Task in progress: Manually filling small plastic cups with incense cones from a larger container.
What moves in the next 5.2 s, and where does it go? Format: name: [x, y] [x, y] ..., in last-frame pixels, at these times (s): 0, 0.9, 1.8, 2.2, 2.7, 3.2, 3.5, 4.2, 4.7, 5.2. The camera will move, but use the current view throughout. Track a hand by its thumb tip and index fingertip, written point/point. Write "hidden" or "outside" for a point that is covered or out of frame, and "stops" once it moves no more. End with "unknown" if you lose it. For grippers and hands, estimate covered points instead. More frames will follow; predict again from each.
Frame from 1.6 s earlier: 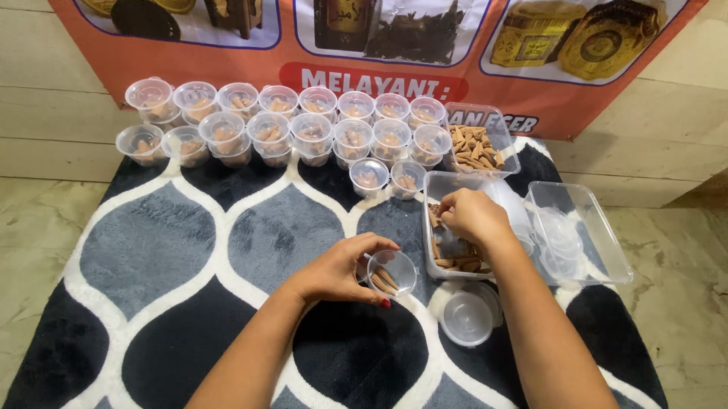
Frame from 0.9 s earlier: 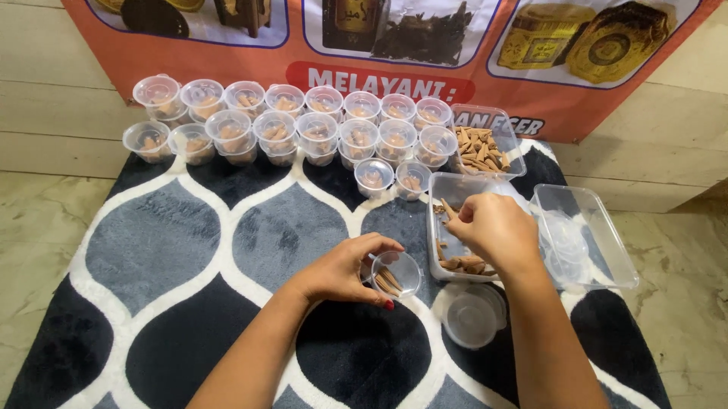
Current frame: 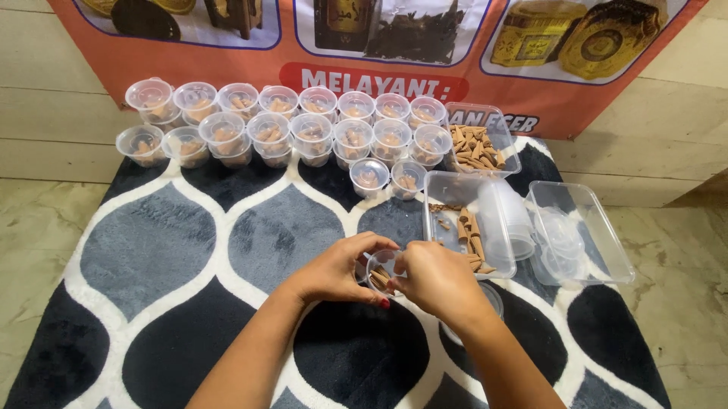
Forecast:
small clear plastic cup: [387, 273] [389, 272] [385, 271] [386, 271] [387, 271] [387, 270] [383, 266] [359, 233] [338, 214] [333, 211]
round clear plastic lid: [364, 268] [364, 268] [364, 268] [364, 268] [364, 268] [364, 268] [364, 268] [364, 268] [351, 263] [347, 220]
brown incense cone: hidden [441, 237] [390, 263] [389, 269] hidden hidden hidden hidden hidden hidden
brown incense cone: hidden hidden hidden hidden [439, 250] [442, 222] [397, 241] hidden hidden hidden
left hand: [387, 305]/[397, 249] [386, 306]/[397, 250] [386, 304]/[396, 248] [385, 304]/[394, 247] [385, 305]/[395, 247] [385, 303]/[394, 246] [383, 299]/[393, 241] [363, 264]/[362, 209] [352, 240]/[334, 192] [339, 235]/[322, 194]
right hand: [401, 282]/[406, 281] [432, 243]/[428, 240] [399, 273]/[408, 277] [404, 273]/[405, 277] [440, 247]/[443, 249] [443, 231]/[451, 235] [402, 253]/[407, 257] [458, 288]/[465, 286] [340, 286]/[364, 264] [334, 235]/[354, 214]

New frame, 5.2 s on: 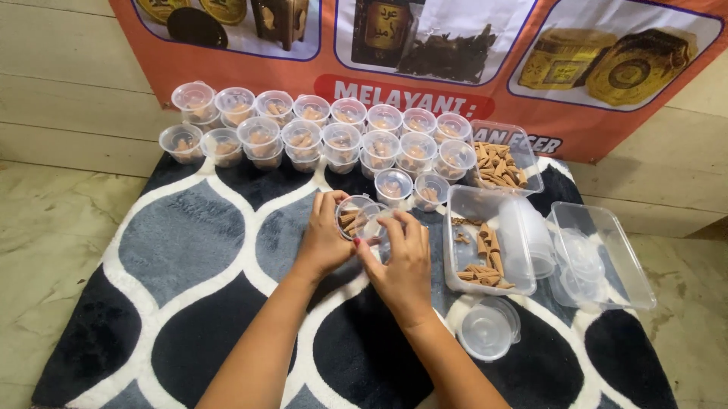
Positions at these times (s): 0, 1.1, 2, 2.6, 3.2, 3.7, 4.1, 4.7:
small clear plastic cup: [357, 218] [371, 229] [375, 235] [375, 235] [376, 237] [385, 224] [380, 229] [379, 230]
left hand: [361, 242]/[348, 201] [361, 228]/[367, 208] [377, 229]/[370, 212] [378, 231]/[370, 215] [381, 232]/[372, 217] [382, 235]/[367, 205] [372, 230]/[368, 210] [365, 216]/[368, 211]
right hand: [359, 241]/[380, 223] [360, 251]/[375, 230] [382, 230]/[385, 214] [384, 231]/[387, 217] [384, 234]/[387, 221] [391, 227]/[395, 218] [389, 230]/[396, 226] [402, 222]/[393, 213]

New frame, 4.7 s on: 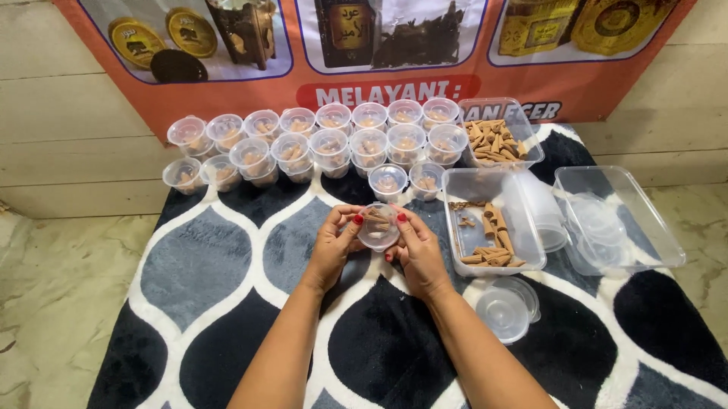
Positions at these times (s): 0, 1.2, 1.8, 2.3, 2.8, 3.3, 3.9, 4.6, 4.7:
left hand: [361, 215]/[364, 210] [364, 222]/[367, 210] [367, 229]/[367, 208] stops
right hand: [398, 215]/[389, 208] [390, 225]/[395, 220] stops

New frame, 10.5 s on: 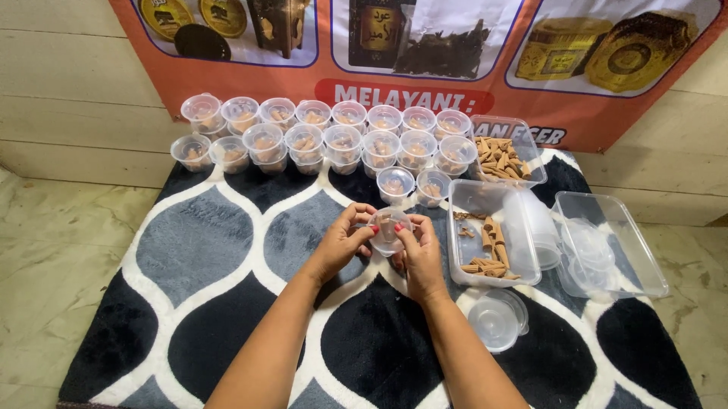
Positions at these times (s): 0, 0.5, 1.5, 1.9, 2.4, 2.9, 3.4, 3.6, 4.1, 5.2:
right hand: [397, 224]/[401, 220] [395, 225]/[402, 224] [397, 225]/[402, 223] [393, 227]/[399, 223] [391, 227]/[395, 229] [383, 233]/[386, 224] [387, 233]/[393, 225] [382, 237]/[385, 227] [387, 232]/[394, 226] [390, 229]/[390, 222]

